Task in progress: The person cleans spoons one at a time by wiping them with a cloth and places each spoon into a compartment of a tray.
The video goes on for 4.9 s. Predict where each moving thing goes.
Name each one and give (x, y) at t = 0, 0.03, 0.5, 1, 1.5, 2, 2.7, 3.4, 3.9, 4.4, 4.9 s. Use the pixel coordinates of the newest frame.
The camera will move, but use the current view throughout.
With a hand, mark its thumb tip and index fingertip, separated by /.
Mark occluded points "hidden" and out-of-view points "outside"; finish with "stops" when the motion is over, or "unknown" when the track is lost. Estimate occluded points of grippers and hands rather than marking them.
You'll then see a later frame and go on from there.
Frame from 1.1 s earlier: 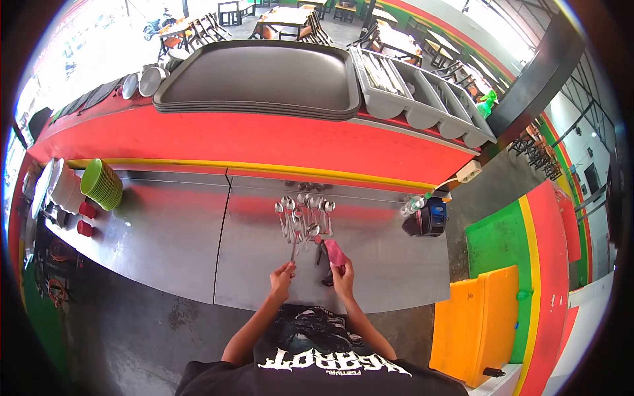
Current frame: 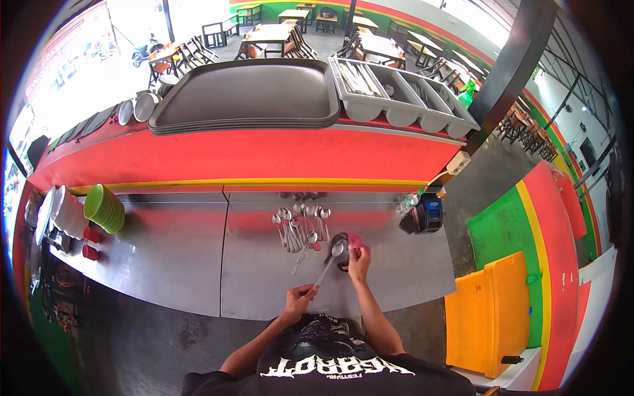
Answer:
pink and dark cloth: (346, 248) (350, 247) (319, 273) (333, 259) (354, 248) (324, 277) (344, 253) (340, 273) stops
long metal spoon: (328, 265) (325, 263) (320, 260) (325, 279) (327, 263) (329, 266) (333, 269) (345, 264) (394, 211) (425, 87) (403, 91)
left hand: (317, 287)/(318, 288) (315, 286)/(317, 287) (314, 283)/(312, 276) (320, 295)/(320, 288) (317, 288)/(316, 282) (319, 287)/(320, 289) (322, 287)/(321, 293) (335, 283)/(337, 292) (382, 240)/(384, 238) (423, 122)/(420, 125) (409, 91)/(401, 95)
right hand: (349, 246)/(355, 242) (352, 245)/(356, 242) (327, 271)/(326, 264) (327, 267)/(334, 259) (356, 242)/(359, 240) (330, 271)/(330, 266) (344, 252)/(351, 251) (351, 269)/(346, 261) (392, 226)/(388, 219) (424, 106)/(423, 100) (402, 84)/(404, 80)

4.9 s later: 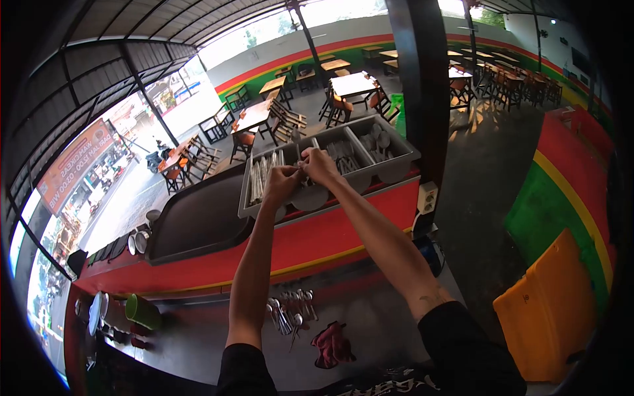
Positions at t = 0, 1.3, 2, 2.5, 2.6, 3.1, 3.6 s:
pink and dark cloth: (333, 345) (325, 351) (319, 346) (307, 351) (293, 354) (299, 337) (336, 332)
long metal spoon: hidden (291, 331) (291, 332) (291, 336) (291, 338) (289, 352) (297, 346)
left hand: (302, 170)/(302, 176) (290, 343)/(286, 340) (291, 342)/(288, 343) (286, 347)/(289, 347) (289, 352)/(291, 350) (283, 360)/(288, 358) (289, 359)/(296, 358)
right hand: (299, 163)/(305, 154) (327, 365)/(320, 342) (314, 356)/(316, 340) (301, 356)/(306, 350) (286, 358)/(290, 351) (293, 340)/(297, 335) (328, 332)/(333, 331)

